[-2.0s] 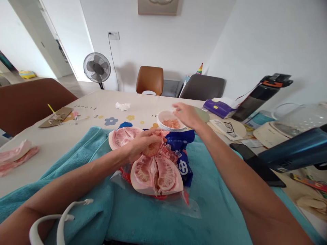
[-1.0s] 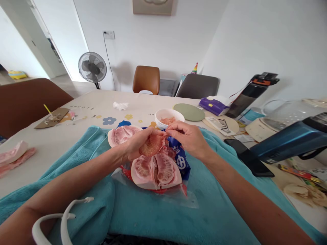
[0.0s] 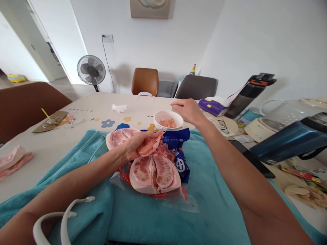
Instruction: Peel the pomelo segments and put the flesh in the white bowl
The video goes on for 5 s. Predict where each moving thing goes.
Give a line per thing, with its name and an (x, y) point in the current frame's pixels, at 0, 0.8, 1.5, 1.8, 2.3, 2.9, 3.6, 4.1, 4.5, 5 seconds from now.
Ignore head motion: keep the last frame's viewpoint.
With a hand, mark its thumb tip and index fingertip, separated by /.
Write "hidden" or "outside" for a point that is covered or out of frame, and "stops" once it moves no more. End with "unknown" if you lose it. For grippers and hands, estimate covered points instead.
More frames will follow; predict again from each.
pink pomelo segment: (150, 145) (151, 148) (149, 146) (150, 146) (155, 141) (162, 142) (156, 145) (154, 145) (154, 146) (158, 146)
left hand: (158, 136)/(161, 137) (164, 138)/(161, 139) (159, 135)/(164, 138) (157, 140)/(163, 138) (161, 142)/(164, 133) (168, 148)/(168, 142) (158, 136)/(161, 136) (157, 136)/(163, 138) (158, 138)/(162, 135) (160, 152)/(164, 135)
right hand: (172, 107)/(169, 111) (166, 136)/(163, 138) (173, 122)/(169, 122) (175, 103)/(171, 102) (170, 123)/(169, 130) (176, 140)/(168, 145) (176, 149)/(177, 151) (181, 143)/(174, 144) (174, 146)/(170, 147) (167, 142)/(161, 137)

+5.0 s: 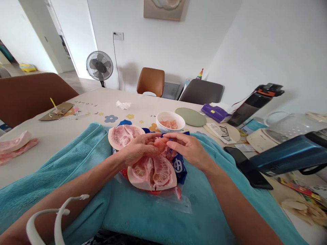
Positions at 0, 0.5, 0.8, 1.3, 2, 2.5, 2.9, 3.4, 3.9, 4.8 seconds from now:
pink pomelo segment: (158, 144) (157, 142) (155, 138) (154, 138) (146, 140) (147, 138) (149, 140) (154, 136) (153, 134) (153, 138)
left hand: (160, 150)/(165, 135) (155, 143)/(156, 137) (151, 140)/(154, 136) (152, 141)/(155, 133) (150, 143)/(144, 116) (147, 143)/(141, 115) (154, 145)/(145, 115) (153, 138)/(156, 133) (155, 139)/(155, 131) (157, 144)/(158, 135)
right hand: (168, 141)/(162, 136) (164, 136)/(162, 137) (167, 130)/(164, 131) (170, 115)/(171, 114) (149, 134)/(152, 141) (152, 140)/(148, 140) (155, 130)/(153, 137) (160, 135)/(158, 131) (160, 134)/(159, 128) (160, 139)/(162, 139)

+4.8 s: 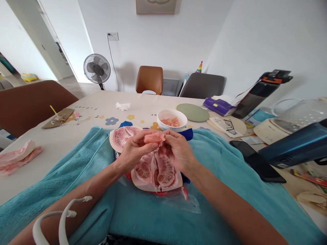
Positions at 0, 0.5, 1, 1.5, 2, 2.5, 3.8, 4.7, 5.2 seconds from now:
pink pomelo segment: (154, 139) (152, 136) (154, 137) (155, 140) (153, 144) (151, 137) (151, 140) (154, 148) (151, 153)
left hand: (158, 144)/(159, 135) (155, 140)/(156, 132) (156, 141)/(158, 133) (156, 144)/(158, 136) (153, 138)/(158, 136) (156, 139)/(154, 137) (153, 139)/(157, 133) (154, 149)/(155, 146) (151, 153)/(153, 152)
right hand: (161, 139)/(163, 139) (164, 131)/(162, 137) (161, 140)/(160, 140) (163, 144)/(163, 144) (161, 141)/(166, 143) (159, 141)/(165, 142) (172, 134)/(172, 144) (160, 148)/(162, 146) (158, 153)/(160, 150)

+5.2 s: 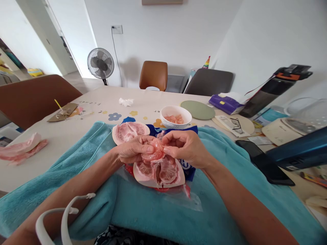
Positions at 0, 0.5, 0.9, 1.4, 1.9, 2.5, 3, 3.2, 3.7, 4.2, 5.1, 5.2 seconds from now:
pink pomelo segment: (154, 149) (155, 141) (160, 140) (159, 137) (160, 139) (161, 138) (159, 133) (157, 132) (157, 137) (158, 142) stops
left hand: (154, 149)/(156, 149) (158, 144)/(156, 140) (158, 145)/(160, 135) (159, 142)/(160, 131) (159, 144)/(163, 134) (160, 145)/(161, 134) (158, 140)/(156, 130) (157, 140)/(155, 129) (154, 141)/(158, 132) (156, 146)/(162, 138) (158, 144)/(164, 134) (156, 143)/(164, 134)
right hand: (161, 150)/(163, 147) (163, 139)/(162, 138) (163, 127)/(166, 141) (165, 128)/(167, 137) (162, 134)/(168, 136) (168, 138)/(169, 137) (169, 126)/(170, 132) (179, 104)/(179, 108) (175, 107)/(172, 105) (162, 136)/(165, 139) (178, 122)/(174, 130) (185, 103)/(182, 111)

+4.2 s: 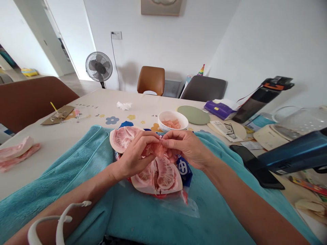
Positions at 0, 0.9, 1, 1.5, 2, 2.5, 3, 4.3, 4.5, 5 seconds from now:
pink pomelo segment: (156, 148) (157, 148) (157, 146) (154, 142) (154, 145) (156, 138) (151, 135) (152, 143) stops
left hand: (154, 151)/(161, 144) (156, 149)/(162, 140) (154, 149)/(162, 140) (159, 148)/(156, 135) (153, 149)/(155, 136) (154, 138)/(152, 129) (149, 137)/(151, 120) (151, 140)/(156, 132) (151, 140)/(156, 136) (152, 139)/(155, 135)
right hand: (160, 142)/(163, 145) (175, 129)/(172, 136) (182, 110)/(179, 117) (173, 106)/(172, 113) (159, 140)/(160, 144) (165, 132)/(167, 136) (164, 139)/(164, 137) (178, 117)/(174, 118) (175, 115)/(171, 115) (156, 136)/(153, 141)

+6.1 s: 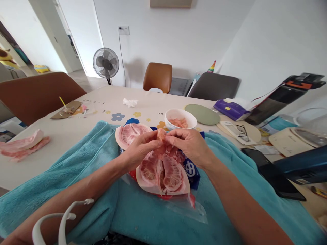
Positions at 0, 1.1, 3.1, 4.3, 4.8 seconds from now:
left hand: (164, 142)/(167, 144) (157, 137)/(164, 134) (159, 139)/(164, 135) (159, 134)/(163, 131) (159, 133)/(163, 129)
right hand: (165, 136)/(165, 143) (170, 135)/(176, 142) (181, 103)/(179, 111) (169, 140)/(167, 142) (167, 138)/(170, 141)

